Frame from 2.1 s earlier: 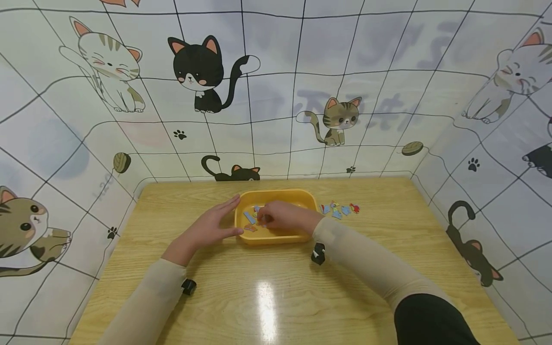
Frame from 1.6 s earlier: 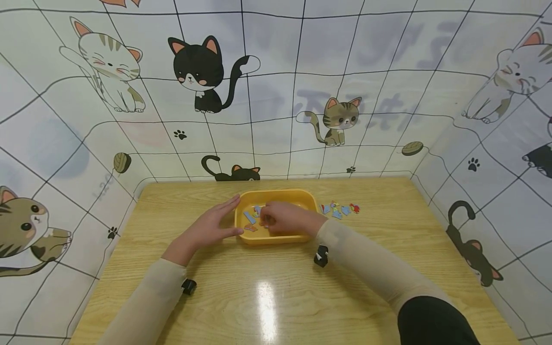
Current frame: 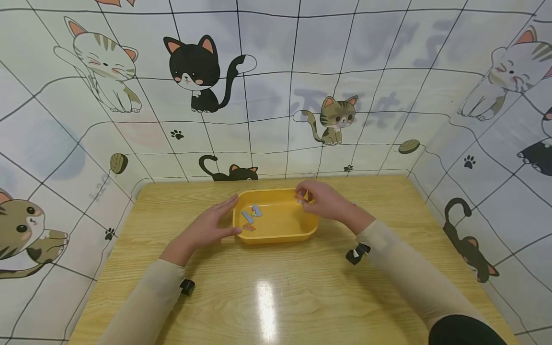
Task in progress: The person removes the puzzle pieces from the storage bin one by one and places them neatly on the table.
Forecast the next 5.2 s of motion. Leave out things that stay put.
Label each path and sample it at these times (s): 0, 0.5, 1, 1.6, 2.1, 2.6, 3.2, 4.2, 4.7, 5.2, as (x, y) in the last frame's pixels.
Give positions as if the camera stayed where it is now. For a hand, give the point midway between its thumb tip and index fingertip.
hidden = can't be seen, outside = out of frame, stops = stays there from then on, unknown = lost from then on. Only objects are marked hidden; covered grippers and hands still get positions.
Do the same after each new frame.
orange and red puzzle piece: (299, 197) (318, 193) (340, 190) (358, 194) (363, 202) (362, 205) stops
right hand: (303, 199) (321, 197) (345, 191) (362, 195) (367, 201) (368, 204) (367, 204) (345, 197) (301, 204) (268, 218)

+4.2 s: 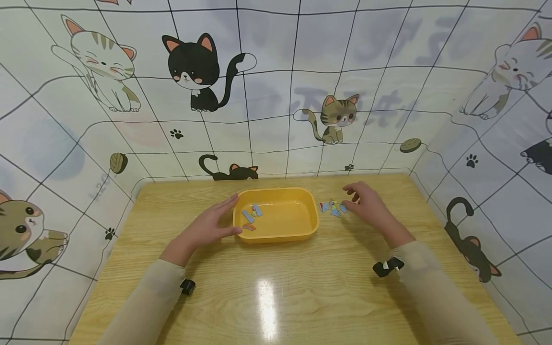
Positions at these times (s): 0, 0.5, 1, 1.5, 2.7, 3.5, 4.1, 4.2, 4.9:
small orange-brown puzzle piece: (249, 227) (249, 227) (249, 227) (249, 227) (250, 224) (274, 203) (296, 194) (301, 192) (334, 191)
right hand: (346, 196) (301, 203) (268, 217) (253, 228) (252, 226) (276, 206) (301, 197) (306, 196) (337, 193)

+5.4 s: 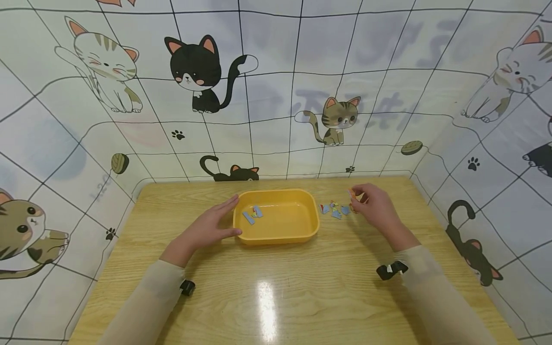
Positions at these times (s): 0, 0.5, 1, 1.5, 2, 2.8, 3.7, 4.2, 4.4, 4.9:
small orange-brown puzzle piece: (353, 194) (369, 196) (374, 199) (375, 202) (372, 207) stops
right hand: (356, 195) (371, 197) (378, 200) (378, 203) (377, 206) (372, 204) (296, 201) (268, 210) (263, 210) (260, 213)

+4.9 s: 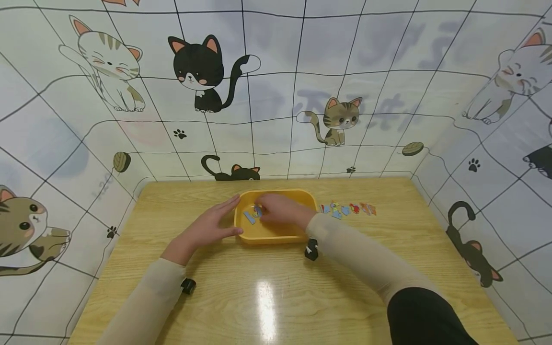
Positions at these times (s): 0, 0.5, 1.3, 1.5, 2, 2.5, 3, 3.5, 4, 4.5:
blue and yellow puzzle piece: (258, 212) (258, 212) (263, 216) (265, 217) (276, 211) (293, 202) (308, 195) (326, 191) (345, 189) (362, 188)
right hand: (261, 212) (261, 216) (265, 219) (268, 220) (277, 214) (296, 202) (311, 196) (328, 192) (346, 188) (364, 188)

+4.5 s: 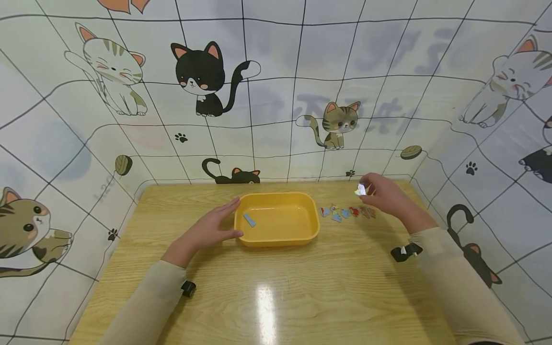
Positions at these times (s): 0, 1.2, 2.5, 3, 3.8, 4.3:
blue and yellow puzzle piece: (361, 191) (383, 202) (382, 212) stops
right hand: (363, 190) (385, 203) (385, 214) (385, 212) (332, 198) (279, 209)

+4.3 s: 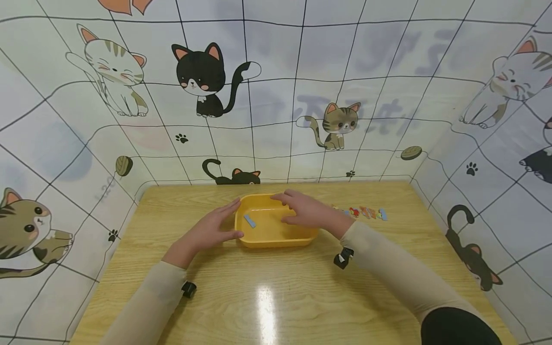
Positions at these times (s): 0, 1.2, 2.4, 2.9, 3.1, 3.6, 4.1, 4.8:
narrow light blue puzzle piece: (250, 220) (250, 221) (256, 219) (262, 215) (268, 212) (282, 204) (294, 199) (315, 196)
right hand: (280, 209) (252, 223) (259, 221) (265, 217) (269, 214) (283, 205) (296, 201) (316, 196)

